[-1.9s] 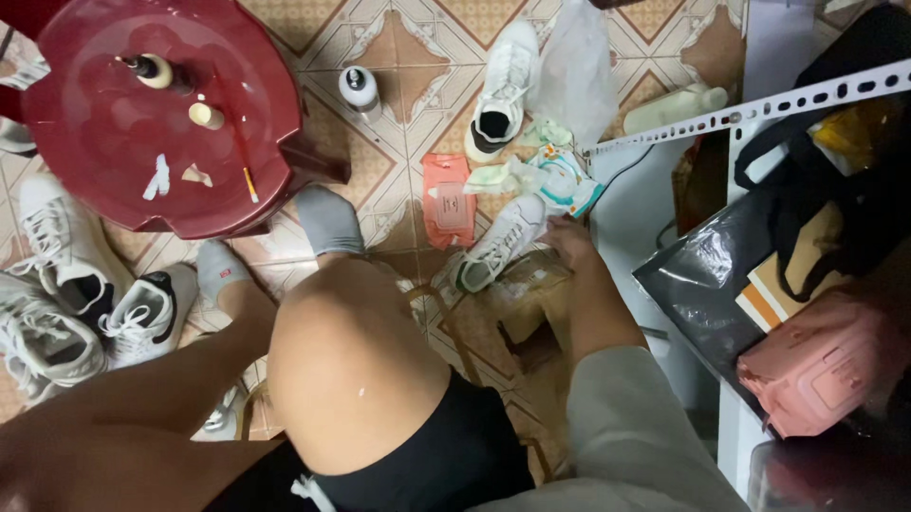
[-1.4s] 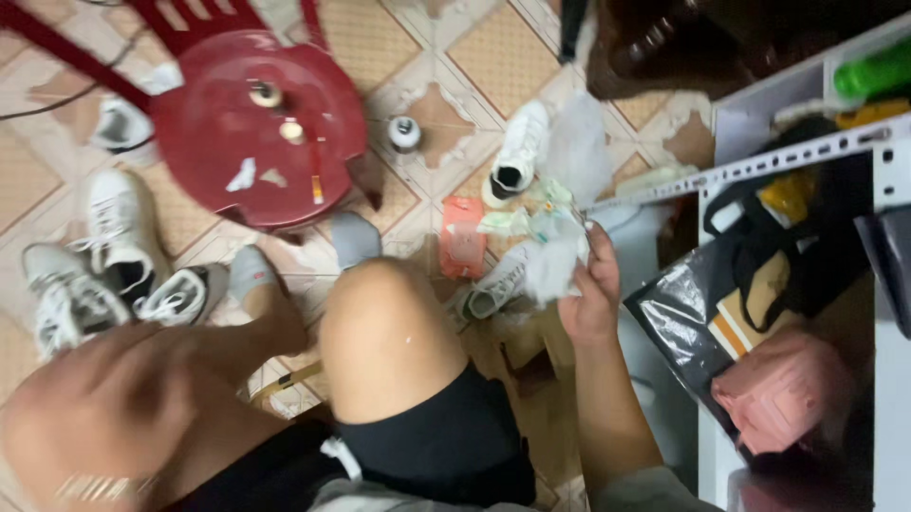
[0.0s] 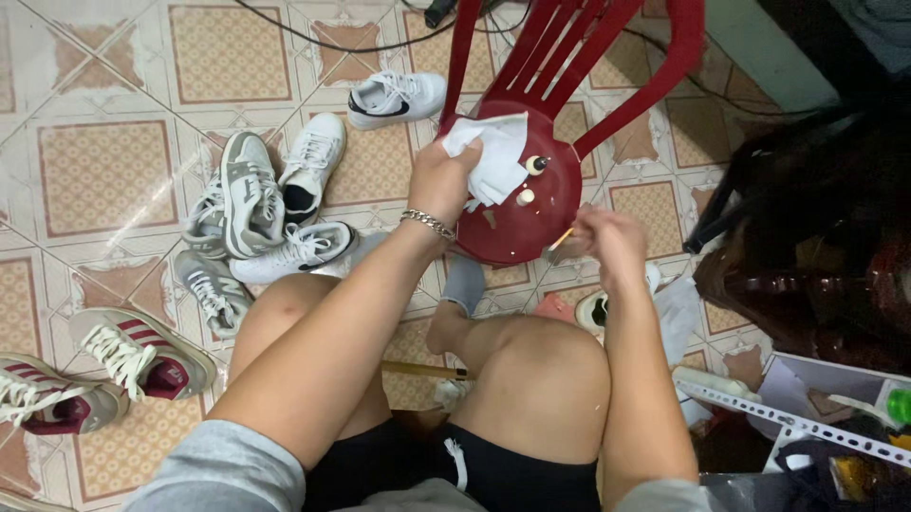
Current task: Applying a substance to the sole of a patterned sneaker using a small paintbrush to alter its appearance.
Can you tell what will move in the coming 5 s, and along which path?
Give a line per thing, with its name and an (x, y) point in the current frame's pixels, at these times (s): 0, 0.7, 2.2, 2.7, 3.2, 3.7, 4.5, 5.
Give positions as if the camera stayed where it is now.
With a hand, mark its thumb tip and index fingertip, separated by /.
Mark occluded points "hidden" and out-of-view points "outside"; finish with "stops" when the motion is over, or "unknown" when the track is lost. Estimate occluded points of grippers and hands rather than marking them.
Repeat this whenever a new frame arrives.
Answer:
white tissue wipe: (492, 154) (500, 203) (502, 226) (511, 226) (512, 226) (503, 233) (502, 228) (505, 207)
small orange paintbrush: (568, 233) (609, 173) (615, 192) (620, 188) (620, 187) (591, 184) (606, 203) (638, 204)
left hand: (488, 142)/(487, 143) (487, 141)/(515, 171) (510, 194)/(489, 171) (518, 192)/(492, 171) (519, 190)/(492, 171) (510, 194)/(485, 183) (509, 193)/(472, 183) (497, 173)/(466, 167)
right hand: (575, 217)/(579, 220) (570, 164)/(589, 164) (570, 189)/(583, 180) (575, 186)/(591, 181) (565, 185)/(584, 179) (541, 189)/(560, 178) (552, 195)/(564, 195) (594, 191)/(610, 200)

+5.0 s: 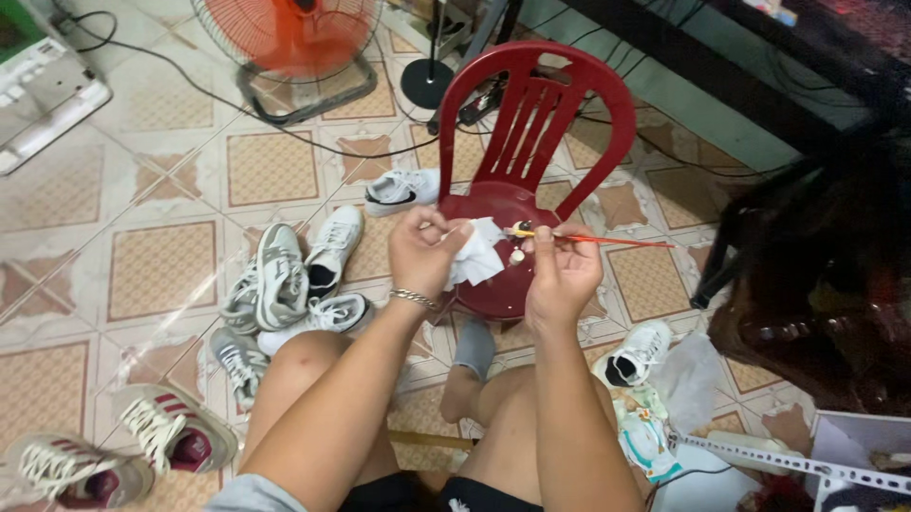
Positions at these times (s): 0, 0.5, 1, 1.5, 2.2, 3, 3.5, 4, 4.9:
white tissue wipe: (478, 252) (483, 258) (485, 250) (481, 228) (463, 226) (471, 223) (427, 228) (482, 313) (535, 359)
small orange paintbrush: (587, 239) (565, 240) (564, 233) (571, 248) (532, 261) (510, 271) (491, 318) (477, 356) (502, 416)
translucent plastic bottle with blue label: hidden hidden hidden hidden hidden hidden outside outside (613, 409)
left hand: (469, 225)/(444, 222) (474, 232)/(457, 223) (476, 223)/(461, 212) (477, 231)/(452, 200) (467, 223)/(440, 187) (474, 228)/(447, 186) (461, 291)/(464, 256) (478, 326)/(490, 293) (531, 370)/(532, 328)
right hand: (541, 227)/(556, 233) (523, 230)/(527, 232) (515, 226)/(535, 226) (526, 227)/(545, 234) (490, 239)/(505, 242) (475, 243)/(488, 246) (581, 394)/(607, 350) outside (624, 427)/(638, 390)

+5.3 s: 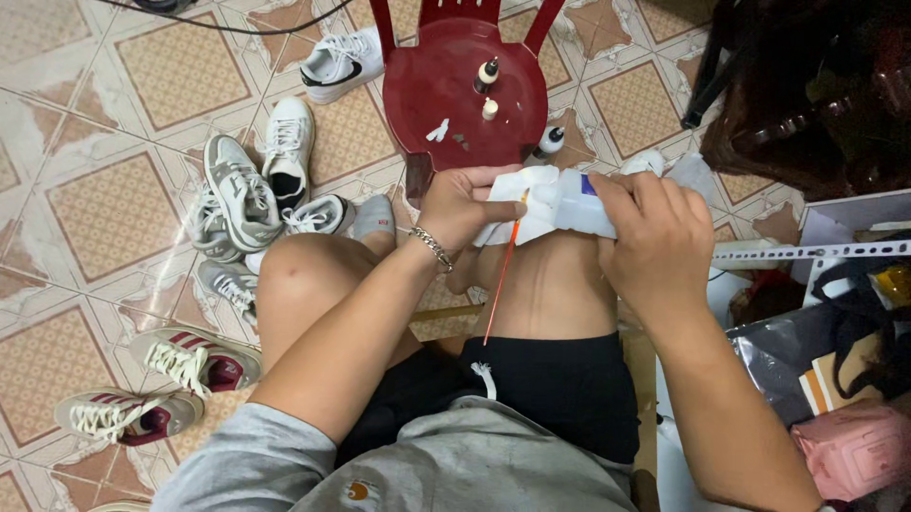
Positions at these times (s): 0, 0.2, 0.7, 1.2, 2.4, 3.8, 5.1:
white tissue wipe: (521, 202) (525, 203) (523, 203) (527, 201) (501, 177) (447, 64) (461, 69)
small orange paintbrush: (505, 266) (509, 266) (508, 265) (505, 266) (501, 238) (551, 97) (521, 110)
left hand: (526, 211)/(520, 169) (529, 212)/(523, 170) (528, 212)/(524, 169) (525, 211)/(521, 169) (508, 185)/(490, 146) (438, 74)/(428, 53) (450, 89)/(442, 60)
right hand: (620, 204)/(595, 183) (620, 203)/(594, 183) (621, 196)/(592, 181) (628, 201)/(598, 181) (851, 276)/(872, 280) (500, 69)/(516, 75) (467, 83)/(479, 99)

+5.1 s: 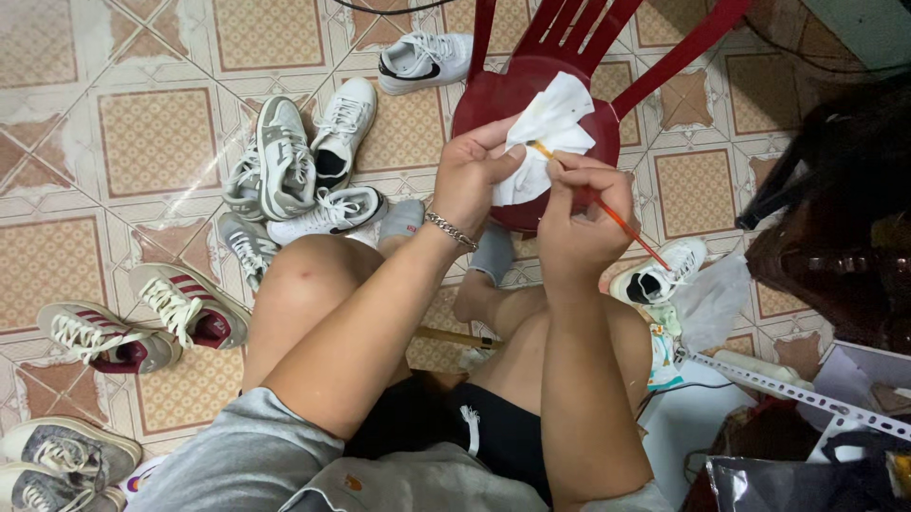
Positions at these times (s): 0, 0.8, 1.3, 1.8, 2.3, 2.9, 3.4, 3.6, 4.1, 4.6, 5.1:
white tissue wipe: (548, 132) (552, 134) (548, 132) (553, 159) (531, 174) (528, 176) (529, 174) (528, 171) (524, 151) (553, 157) (542, 150)
small orange paintbrush: (602, 206) (623, 197) (630, 213) (641, 201) (609, 199) (619, 198) (636, 199) (622, 201) (637, 188) (631, 210) (598, 212)
left hand: (530, 149)/(531, 116) (531, 151)/(533, 116) (529, 150)/(531, 117) (546, 150)/(543, 133) (528, 166)/(525, 121) (525, 166)/(507, 139) (530, 167)/(501, 142) (527, 163)/(497, 139) (523, 142)/(495, 125) (535, 154)/(524, 110) (519, 146)/(508, 102)
right hand: (554, 159)/(562, 180) (576, 160)/(592, 173) (581, 161)/(595, 179) (583, 159)/(597, 173) (567, 169)/(574, 178) (569, 172)/(587, 183) (572, 170)/(591, 181) (568, 168)/(581, 184) (612, 169)/(628, 176) (579, 165)/(592, 187) (551, 166)/(552, 192)

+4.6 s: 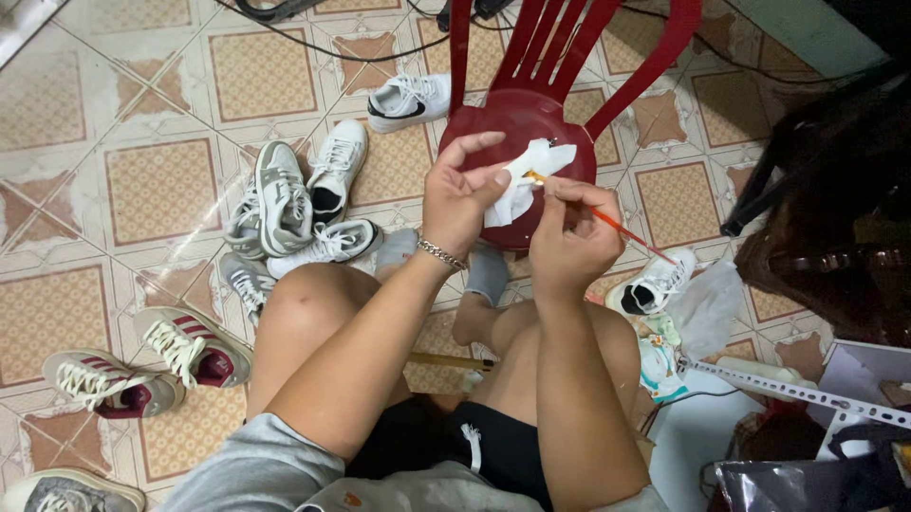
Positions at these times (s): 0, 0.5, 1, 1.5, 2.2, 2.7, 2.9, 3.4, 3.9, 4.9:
white tissue wipe: (528, 175) (517, 169) (524, 168) (522, 171) (507, 157) (520, 168) (515, 169) (489, 158) (510, 168) (509, 161)
small orange paintbrush: (601, 216) (570, 220) (596, 203) (598, 208) (606, 207) (596, 207) (595, 208) (599, 213) (599, 207) (602, 205)
left hand: (511, 173)/(498, 135) (496, 167)/(483, 129) (500, 166)/(486, 127) (514, 182)/(484, 128) (499, 172)/(448, 98) (511, 178)/(480, 112) (512, 176)/(471, 110) (493, 166)/(439, 104) (511, 176)/(482, 116) (510, 171)/(478, 119)
right hand: (550, 179)/(563, 198) (524, 181)/(526, 204) (559, 181)/(578, 196) (545, 184)/(564, 193) (566, 185)/(586, 196) (547, 184)/(571, 191) (541, 185)/(566, 192) (547, 188)/(571, 199) (546, 185)/(572, 191) (544, 185)/(571, 189)

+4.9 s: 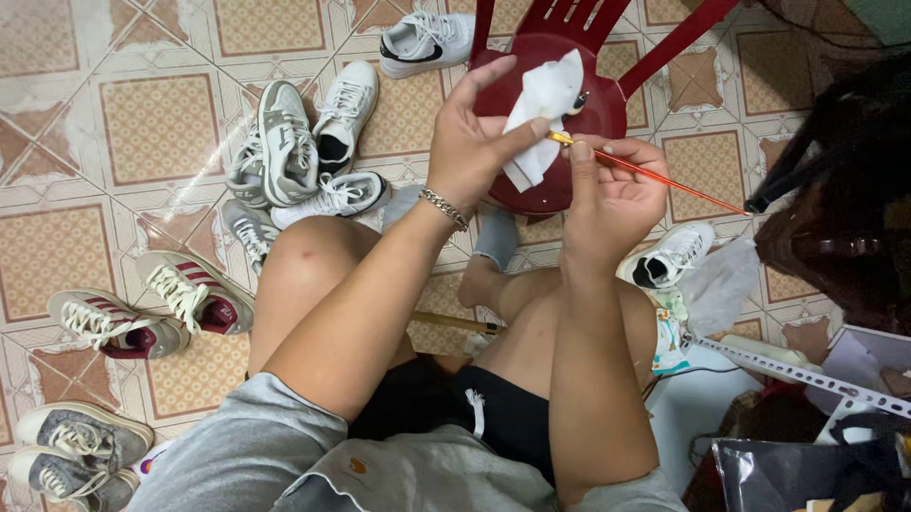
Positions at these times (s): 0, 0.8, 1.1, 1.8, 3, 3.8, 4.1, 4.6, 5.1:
white tissue wipe: (542, 115) (528, 105) (531, 114) (522, 107) (548, 126) (550, 114) (561, 115) (556, 130) (551, 133)
small orange paintbrush: (645, 172) (649, 167) (643, 177) (674, 173) (649, 188) (636, 172) (642, 172) stops
left hand: (543, 127)/(511, 63) (535, 121)/(514, 66) (542, 125)/(537, 87) (532, 125)/(522, 75) (539, 136)/(539, 95) (536, 128)/(531, 89) (532, 119)/(539, 107) (547, 144)/(511, 112) (546, 147)/(504, 122)
right hand: (581, 144)/(611, 151) (594, 146)/(627, 150) (582, 143)/(603, 152) (620, 137)/(643, 145) (594, 142)/(607, 158) (576, 140)/(603, 146) (584, 140)/(609, 148) (581, 146)/(605, 157) (579, 147)/(604, 156)

